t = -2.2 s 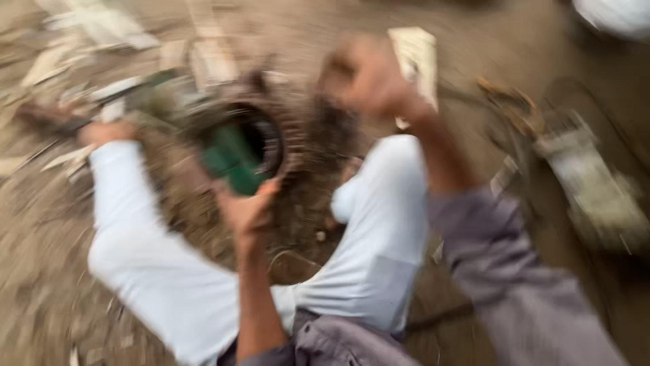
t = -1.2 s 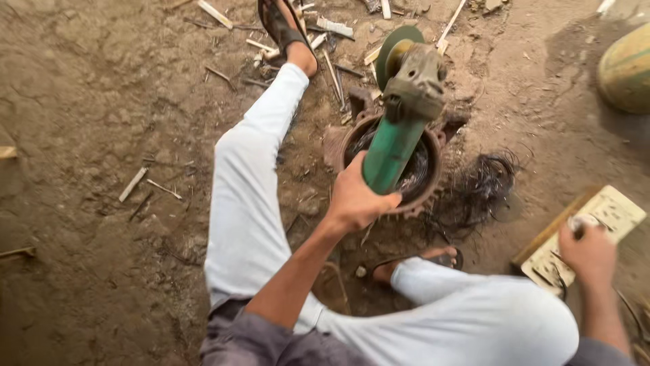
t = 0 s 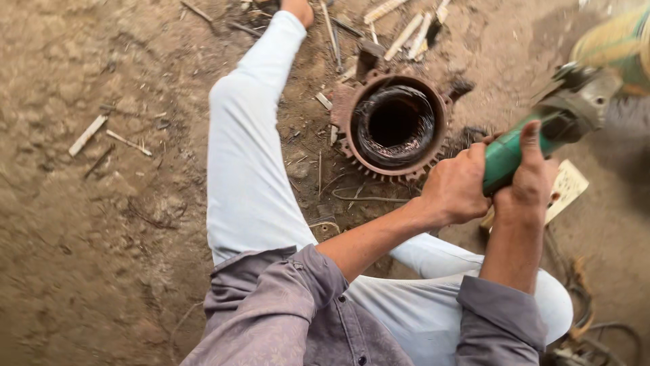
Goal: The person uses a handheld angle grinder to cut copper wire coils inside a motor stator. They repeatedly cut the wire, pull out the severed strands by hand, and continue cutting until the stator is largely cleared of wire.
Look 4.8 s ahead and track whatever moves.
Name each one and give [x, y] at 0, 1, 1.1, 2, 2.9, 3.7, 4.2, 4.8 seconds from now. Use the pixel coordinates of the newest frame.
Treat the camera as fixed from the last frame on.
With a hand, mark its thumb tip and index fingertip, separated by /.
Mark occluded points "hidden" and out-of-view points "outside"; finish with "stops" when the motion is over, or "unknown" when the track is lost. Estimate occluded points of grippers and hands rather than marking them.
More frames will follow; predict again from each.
green angle grinder: [543, 130] [567, 165] [565, 164] [550, 169] [551, 176] [552, 180] [555, 173] [551, 173]
large frayed bundle of dark coil wire: hidden hidden hidden hidden [407, 112] [370, 89] [382, 96] [379, 101]
left hand: [488, 198]/[480, 153] [383, 130]/[400, 95] [387, 134]/[400, 94] [406, 101]/[405, 98] [385, 98]/[381, 92] [378, 87]/[364, 75] [369, 99]/[366, 83] [385, 135]/[382, 121]
right hand: [535, 126]/[519, 133] [566, 147]/[555, 153] [565, 146]/[554, 152] [561, 149]/[550, 152] [565, 153]/[554, 157] [563, 158]/[553, 164] [563, 157]/[551, 162] [559, 156]/[548, 160]

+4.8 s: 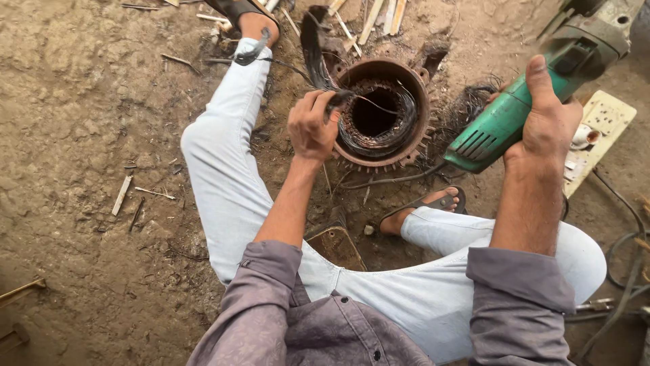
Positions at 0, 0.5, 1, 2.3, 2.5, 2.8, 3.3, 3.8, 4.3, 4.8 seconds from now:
green angle grinder: [538, 83] [532, 92] [519, 87] [513, 104] [517, 108] [520, 114] [526, 113] [532, 114] [476, 39] [471, 53]
rusty finned motor stator: [376, 110] [376, 110] [376, 110] [376, 110] [376, 110] [376, 110] [376, 110] [376, 110] [373, 125] [375, 136]
large frayed bundle of dark coil wire: [320, 71] [314, 47] [319, 68] [300, 68] [300, 68] [300, 68] [300, 68] [300, 68] [300, 68] [298, 80]
left hand: [338, 106]/[328, 92] [327, 60]/[314, 57] [331, 85]/[314, 75] [375, 127]/[370, 126] [360, 130]/[356, 131] [381, 126]/[375, 121] [417, 151]/[401, 115] [301, 130]/[298, 126] [271, 113]/[290, 110] [273, 118]/[291, 112]
right hand: [536, 58]/[533, 70] [533, 65]/[530, 75] [552, 48]/[530, 70] [487, 95]/[537, 81] [502, 97]/[530, 83] [538, 94]/[516, 98] [566, 99]/[529, 98] [556, 95]/[531, 92] [457, 44]/[464, 32] [460, 69]/[456, 60]

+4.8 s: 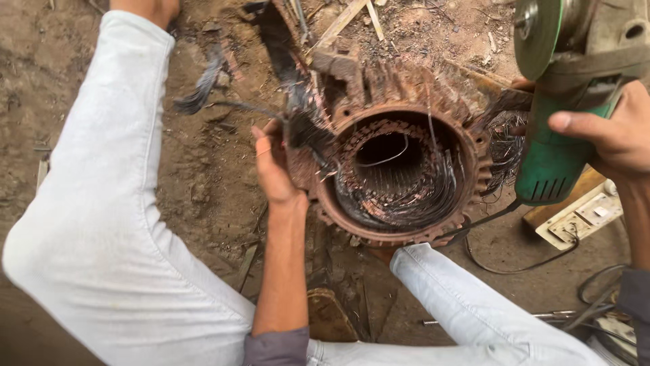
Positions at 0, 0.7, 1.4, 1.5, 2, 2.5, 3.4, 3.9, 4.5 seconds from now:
green angle grinder: [574, 91] [613, 127] [615, 119] [611, 118] [580, 133] stops
rusty finned motor stator: [394, 163] [360, 164] [346, 155] [343, 151] [368, 151] [378, 166] [416, 156] [412, 159] [424, 168]
large frayed bundle of dark coil wire: [295, 97] [268, 95] [260, 89] [247, 81] [269, 77] [280, 97] [470, 0] [455, 32] [472, 61]
left hand: [253, 136]/[280, 117] [251, 136]/[271, 122] [245, 124]/[266, 115] [244, 125]/[263, 119] [250, 117]/[269, 108] [246, 131]/[269, 126] [295, 56]/[308, 39] [337, 185]/[360, 181] [347, 183]/[367, 183]
right hand: [551, 121]/[543, 89] [641, 135]/[589, 109] [597, 141]/[589, 129] [569, 147]/[608, 140] [613, 99]/outside [470, 98]/[459, 106] [633, 52]/[582, 64] [524, 14]/outside [508, 28]/[497, 19]

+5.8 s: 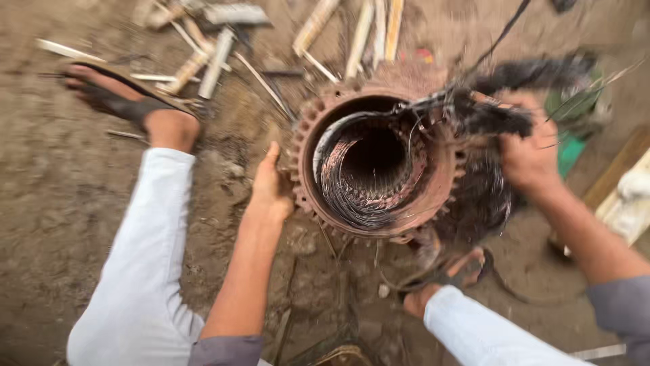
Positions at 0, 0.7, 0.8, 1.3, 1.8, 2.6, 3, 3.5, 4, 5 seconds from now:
rusty finned motor stator: [378, 161] [373, 164] [375, 164] [372, 173] stops
large frayed bundle of dark coil wire: [503, 97] [499, 97] [499, 101] [522, 176] stops
short bunch of cut copper wire: hidden hidden hidden hidden [315, 176] [299, 231] outside hidden hidden hidden
left hand: [272, 146]/[284, 154] [279, 189]/[287, 167] [282, 188]/[288, 167] [290, 160]/[286, 147] [312, 146]/[305, 139] [289, 204]/[287, 182] [471, 330]/[482, 308] [525, 260]/[524, 208] [346, 165]/[312, 142] [318, 145]/[300, 120]
right hand: [492, 121]/[494, 104] [503, 130]/[491, 119] [507, 142]/[497, 129] [498, 166]/[509, 140] [532, 330]/[545, 274] [589, 284]/[607, 242] outside outside outside [590, 227]/[621, 182]

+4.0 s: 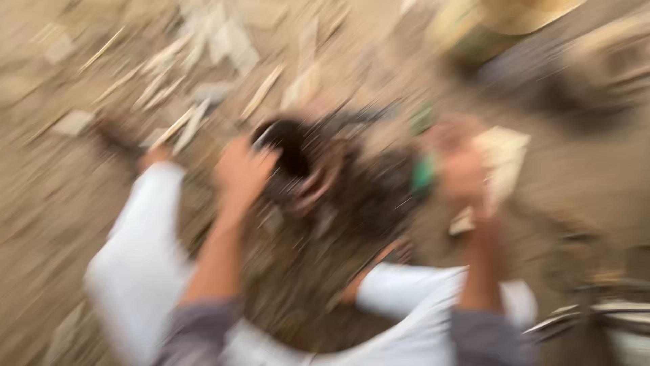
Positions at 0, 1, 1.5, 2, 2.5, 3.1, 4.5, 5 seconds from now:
bunch of dark copper wire strands: hidden hidden [256, 151] [255, 153] [260, 155] [213, 132] [201, 97] [219, 103]
left hand: [273, 154]/[252, 145] [260, 157]/[248, 143] [235, 151]/[235, 144] [242, 164]/[240, 155] [242, 157]/[244, 155] [210, 128]/[210, 123] [165, 64]/[161, 68] [182, 59]/[168, 72]
right hand: [427, 130]/[435, 119] [384, 141]/[399, 125] [382, 147]/[391, 133] [378, 149]/[386, 135] [369, 148]/[380, 134] [368, 143]/[379, 130] [373, 143]/[381, 130] [390, 133]/[399, 121]

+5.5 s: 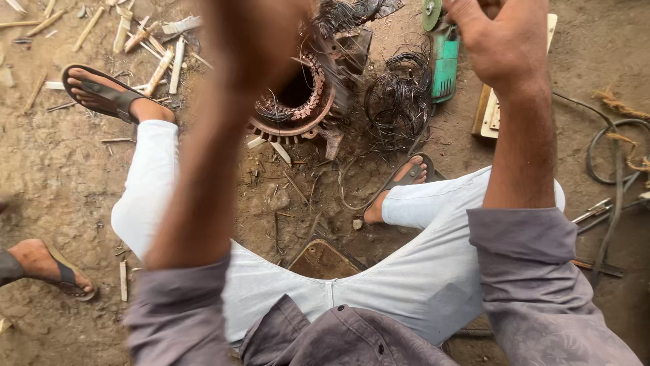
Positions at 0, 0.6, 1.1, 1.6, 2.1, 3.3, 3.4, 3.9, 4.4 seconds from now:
bunch of dark copper wire strands: [294, 66] [374, 112] hidden hidden hidden hidden hidden hidden hidden
bunch of dark copper wire strands: hidden hidden hidden [265, 101] [275, 92] [232, 83] [226, 81] [236, 103] [263, 88]
left hand: [311, 9]/[311, 6] [346, 126]/[352, 121] [251, 133]/[247, 105] [283, 131]/[286, 123] [259, 96]/[265, 101] [213, 69]/[214, 67] [205, 65]/[204, 65] [219, 92]/[217, 93] [270, 96]/[248, 95]
right hand: outside/[448, 4] [437, 4]/outside [407, 15]/outside [401, 16]/outside [401, 18]/[407, 1] [403, 23]/[413, 6] [403, 25]/[414, 8] [397, 33]/[408, 10] [389, 22]/[397, 4]

